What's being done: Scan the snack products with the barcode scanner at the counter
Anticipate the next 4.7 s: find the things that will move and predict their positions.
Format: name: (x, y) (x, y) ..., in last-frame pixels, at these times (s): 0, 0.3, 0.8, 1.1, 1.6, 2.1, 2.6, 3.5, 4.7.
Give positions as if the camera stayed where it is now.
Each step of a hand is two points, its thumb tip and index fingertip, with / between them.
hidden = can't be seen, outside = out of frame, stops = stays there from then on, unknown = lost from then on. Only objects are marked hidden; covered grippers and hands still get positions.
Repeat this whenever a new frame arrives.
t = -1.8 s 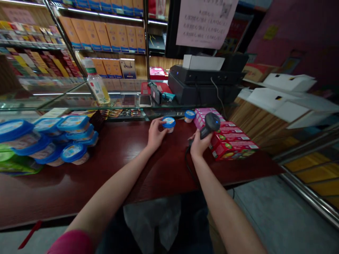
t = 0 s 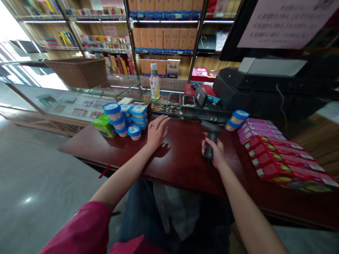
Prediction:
black handheld barcode scanner: (211, 135) (192, 137) (189, 138) (193, 138) (190, 139) (227, 133) (261, 141) (235, 134) (179, 139)
round snack cup with blue lid: (135, 132) (136, 131) (148, 134) (169, 126) (171, 126) (179, 127) (242, 106) (246, 108) (246, 108)
left hand: (166, 128)/(170, 119) (141, 132)/(135, 122) (147, 138)/(148, 130) (168, 126)/(167, 121) (169, 127)/(170, 122) (178, 129)/(179, 123) (235, 109)/(245, 103) (201, 129)/(209, 119) (116, 114)/(101, 103)
right hand: (205, 138)/(206, 135) (187, 139)/(186, 136) (187, 139)/(184, 137) (190, 139)/(187, 137) (185, 140)/(184, 139) (218, 134)/(222, 133) (248, 138)/(252, 140) (228, 134)/(230, 132) (176, 141)/(174, 138)

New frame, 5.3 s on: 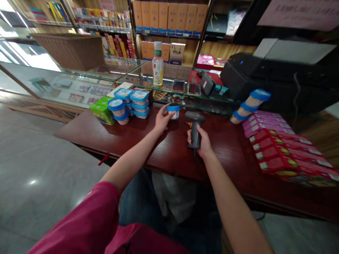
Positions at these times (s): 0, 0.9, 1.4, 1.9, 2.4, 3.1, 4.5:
black handheld barcode scanner: (195, 126) (235, 128) (282, 140) (265, 134) (194, 128) (177, 129) (226, 129)
round snack cup with blue lid: (173, 112) (186, 119) (238, 127) (243, 126) stops
round snack cup with blue lid: (118, 107) (118, 107) (118, 107) (118, 107) (122, 108) (121, 107) (185, 116)
left hand: (176, 111)/(171, 104) (187, 121)/(184, 112) (239, 132)/(234, 120) (236, 133)/(235, 120) (135, 110)/(130, 103) (127, 111)/(112, 101) (185, 119)/(182, 108)
right hand: (198, 124)/(190, 125) (231, 127)/(230, 128) (268, 139)/(268, 137) (259, 134)/(255, 135) (194, 127)/(187, 126) (177, 127)/(172, 128) (226, 128)/(221, 129)

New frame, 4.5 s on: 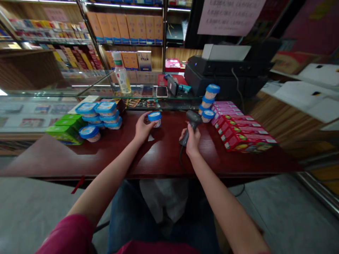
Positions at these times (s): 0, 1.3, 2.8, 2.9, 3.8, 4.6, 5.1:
black handheld barcode scanner: (191, 123) (233, 126) (157, 134) (161, 131) (165, 131) (232, 129) (229, 129)
round snack cup with blue lid: (155, 119) (214, 108) stops
round snack cup with blue lid: (91, 133) (91, 133) (123, 134) (136, 126) (148, 119) (208, 103) (218, 98)
left hand: (157, 121)/(152, 112) (215, 112)/(211, 100) (115, 132)/(117, 128) (128, 122)/(131, 119) (144, 113)/(148, 115) (208, 105)/(204, 98) (216, 101)/(214, 93)
right hand: (189, 122)/(188, 124) (221, 127)/(225, 127) (153, 137)/(152, 134) (157, 134)/(156, 132) (160, 132)/(160, 132) (222, 130)/(224, 129) (219, 130)/(221, 130)

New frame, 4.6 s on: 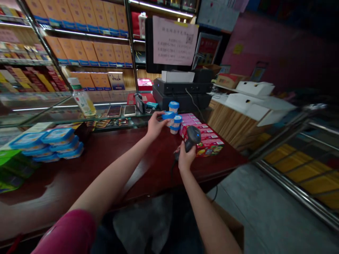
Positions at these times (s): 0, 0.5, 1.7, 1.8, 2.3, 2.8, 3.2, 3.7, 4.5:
black handheld barcode scanner: (191, 138) (190, 138) (127, 149) (126, 149) (129, 149) (132, 148) (138, 145) (189, 137) (187, 138)
round snack cup with blue lid: (168, 119) (178, 113) stops
rectangular snack tub with light blue lid: (58, 137) (58, 137) (60, 137) (58, 138) (105, 142) (105, 142) (106, 143) (157, 143) (179, 135)
left hand: (169, 120)/(165, 114) (177, 115)/(174, 109) (71, 142)/(61, 137) (68, 143)/(62, 138) (96, 143)/(97, 142) (94, 143)/(101, 141) (97, 145)/(101, 143) (155, 149)/(161, 143) (173, 142)/(177, 132)
right hand: (183, 141)/(186, 139) (182, 141)/(185, 140) (123, 151)/(125, 149) (122, 152)/(125, 150) (129, 150)/(125, 150) (132, 147)/(125, 150) (136, 144)/(132, 146) (181, 140)/(185, 140) (180, 141)/(184, 139)

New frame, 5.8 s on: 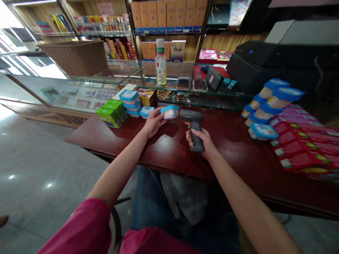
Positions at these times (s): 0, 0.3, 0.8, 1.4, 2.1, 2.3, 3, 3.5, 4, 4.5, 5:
black handheld barcode scanner: (194, 126) (197, 125) (221, 123) (322, 154) (310, 150) (308, 147) (209, 121) (206, 122) (204, 127) (216, 125) (286, 135)
rectangular snack tub with light blue lid: (170, 112) (168, 111) (172, 115) (276, 125) (274, 124) (277, 125) (273, 125) stops
rectangular snack tub with light blue lid: (147, 112) (147, 112) (147, 112) (147, 112) (147, 112) (147, 112) (148, 112) (168, 114) (169, 111) (168, 115) (186, 122)
left hand: (165, 113)/(165, 108) (163, 113)/(163, 108) (171, 117)/(168, 111) (275, 128)/(278, 124) (266, 128)/(273, 124) (262, 131)/(275, 122) (155, 116)/(149, 107) (166, 112)/(165, 108) (164, 110)/(163, 106) (168, 116)/(168, 110) (181, 128)/(189, 120)
right hand: (192, 129)/(187, 126) (193, 129)/(189, 126) (213, 126)/(213, 123) (296, 152)/(295, 153) (284, 147)/(285, 142) (286, 146)/(285, 141) (207, 124)/(204, 124) (209, 126)/(202, 127) (206, 130)/(198, 129) (216, 128)/(210, 127) (274, 140)/(272, 143)

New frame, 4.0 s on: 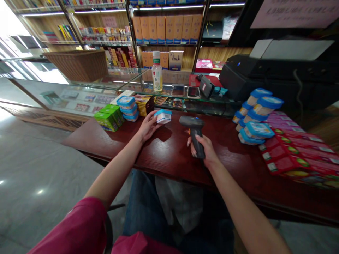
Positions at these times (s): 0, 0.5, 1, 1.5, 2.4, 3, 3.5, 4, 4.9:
black handheld barcode scanner: (194, 132) (205, 130) (267, 140) (297, 148) (246, 136) (178, 131) (183, 130) (186, 131) (322, 164)
rectangular snack tub with light blue lid: (163, 116) (162, 120) (179, 127) (247, 119) (269, 124) stops
rectangular snack tub with light blue lid: (127, 102) (127, 102) (127, 102) (127, 102) (127, 102) (126, 103) (131, 99) (162, 117) (229, 151)
left hand: (158, 116)/(158, 112) (162, 121)/(162, 116) (175, 133)/(182, 125) (240, 123)/(249, 116) (185, 124)/(194, 115) (135, 109)/(124, 101) (135, 105)/(130, 102) (159, 115)/(160, 114) (225, 156)/(233, 148)
right hand: (195, 134)/(189, 133) (205, 132)/(200, 132) (256, 144)/(256, 147) (281, 150)/(280, 151) (231, 146)/(237, 143) (175, 137)/(176, 135) (180, 135)/(179, 133) (184, 136)/(180, 133) (289, 161)/(294, 161)

